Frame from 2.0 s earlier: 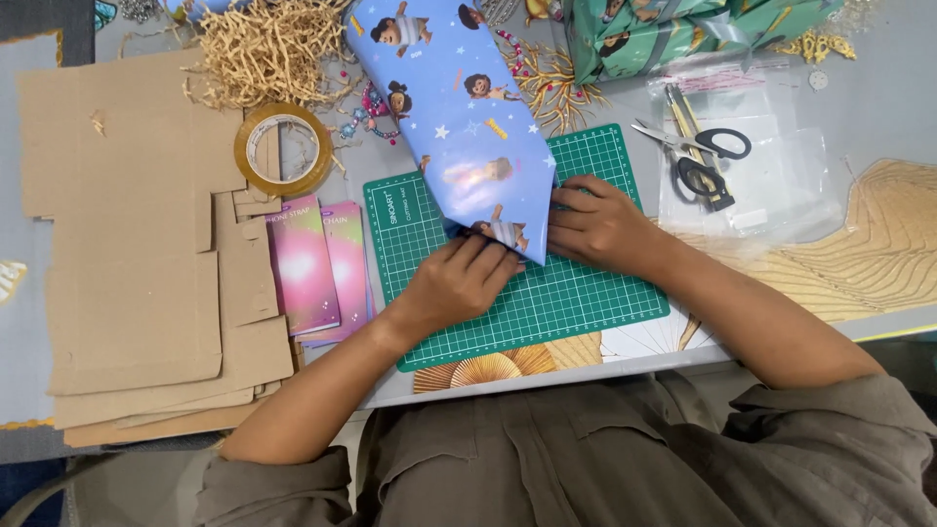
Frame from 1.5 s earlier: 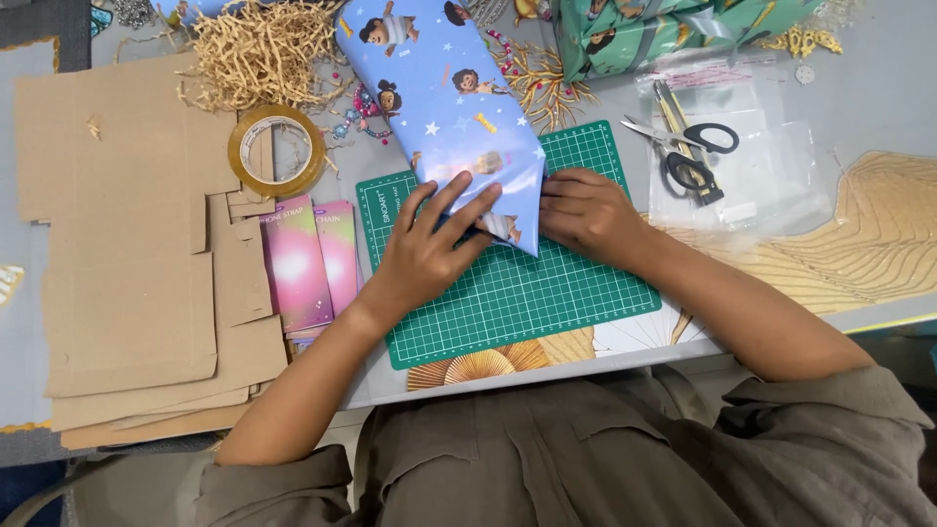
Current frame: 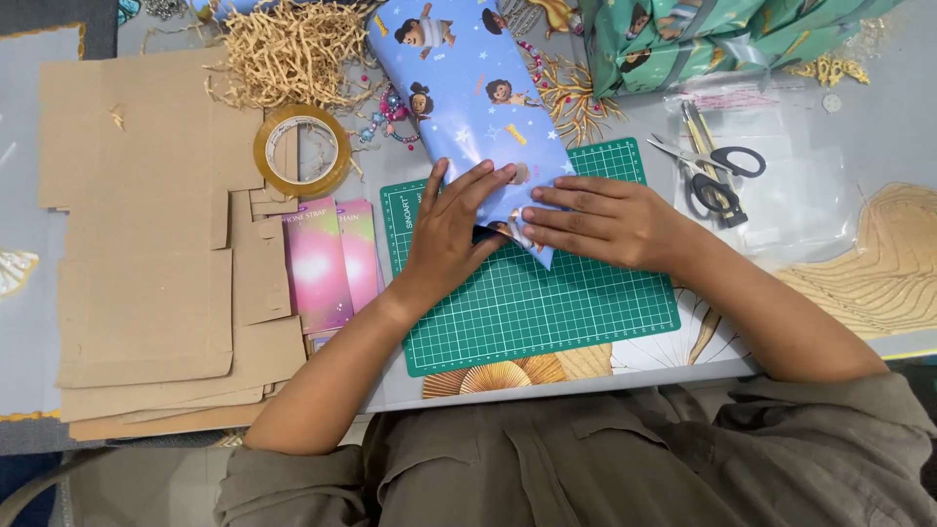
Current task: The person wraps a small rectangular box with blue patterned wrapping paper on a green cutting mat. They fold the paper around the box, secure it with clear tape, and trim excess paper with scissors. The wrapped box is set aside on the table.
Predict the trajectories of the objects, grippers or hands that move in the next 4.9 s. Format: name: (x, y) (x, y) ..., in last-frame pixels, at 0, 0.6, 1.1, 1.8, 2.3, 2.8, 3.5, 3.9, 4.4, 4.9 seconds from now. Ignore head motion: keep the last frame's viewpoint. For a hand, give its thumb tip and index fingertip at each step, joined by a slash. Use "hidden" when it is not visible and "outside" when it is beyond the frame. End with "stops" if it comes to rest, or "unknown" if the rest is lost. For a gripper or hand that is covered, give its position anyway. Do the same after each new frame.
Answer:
box wrapped in blue patterned paper: (471, 114) (478, 114) (475, 113) (474, 124) (479, 132) (485, 140) (493, 145) (494, 146) (501, 148) (503, 150)
left hand: (522, 228)/(504, 174) (530, 256)/(510, 239) (511, 239)/(488, 227) (513, 236)/(524, 215) (511, 257)/(511, 232) (504, 259)/(524, 220) (514, 288)/(536, 235) (534, 297)/(547, 237) (544, 296)/(552, 224) (545, 282)/(549, 218)
right hand: (545, 238)/(518, 233) (563, 251)/(539, 238) (552, 237)/(549, 223) (527, 263)/(517, 252) (538, 279)/(538, 268) (536, 287)/(524, 284) (535, 291)/(517, 281) (539, 299)/(525, 295) (538, 295)/(539, 294) (549, 298)/(527, 288)

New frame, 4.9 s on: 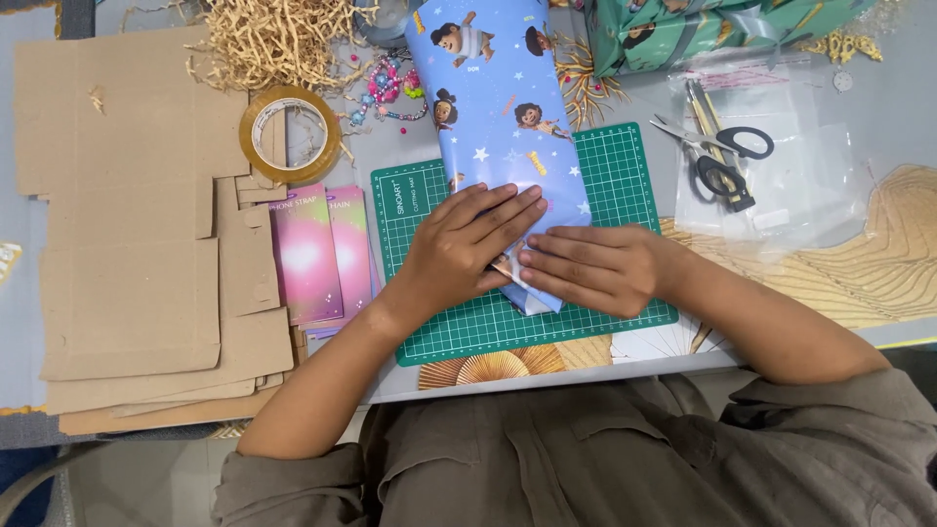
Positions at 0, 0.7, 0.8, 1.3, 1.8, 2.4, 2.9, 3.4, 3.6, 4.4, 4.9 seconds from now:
box wrapped in blue patterned paper: (498, 132) (497, 133) (498, 133) (498, 129) (494, 127) (494, 120) (500, 119) (501, 117) (498, 118) (495, 113) (494, 110)
left hand: (542, 270)/(546, 204) (531, 244)/(557, 206) (529, 244)/(556, 208) (525, 238)/(554, 204) (512, 235)/(549, 203) (515, 234)/(541, 207) (519, 238)/(547, 218) (516, 244)/(546, 234) (512, 244)/(541, 237) (520, 236)/(539, 218) (520, 232)/(533, 190)
right hand: (545, 287)/(523, 277) (588, 308)/(589, 307) (591, 299)/(587, 295) (572, 277)/(575, 259) (569, 274)/(573, 255) (565, 237)/(589, 216) (550, 259)/(550, 262) (559, 263)/(536, 264) (551, 273)/(521, 282) (554, 283)/(535, 272) (553, 240)/(562, 149)

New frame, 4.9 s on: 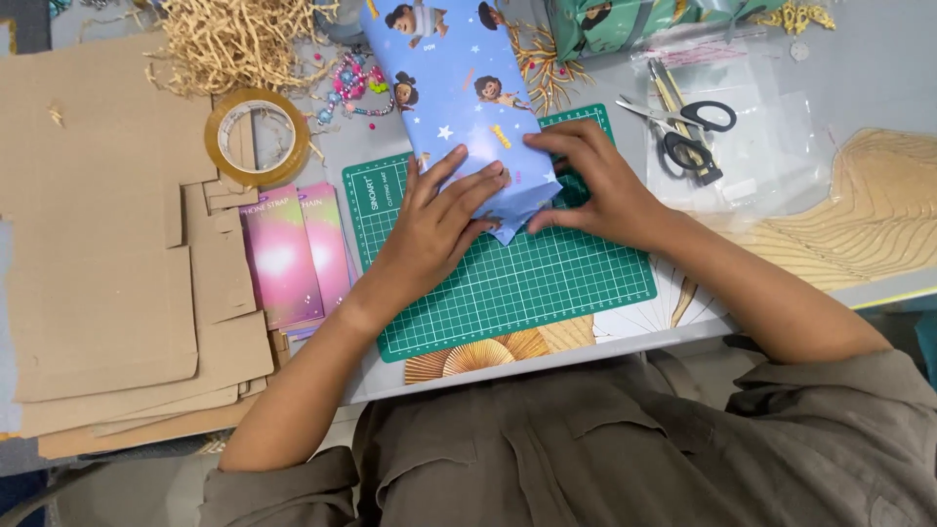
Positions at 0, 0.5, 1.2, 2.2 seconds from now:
box wrapped in blue patterned paper: (458, 100) (439, 113) (515, 130) (474, 147)
left hand: (495, 220)/(503, 176) (488, 263)/(359, 199) (502, 263)/(486, 212) (490, 246)/(491, 190)
right hand: (529, 226)/(529, 134) (494, 285)/(499, 178) (551, 233)/(532, 159) (553, 285)/(537, 277)

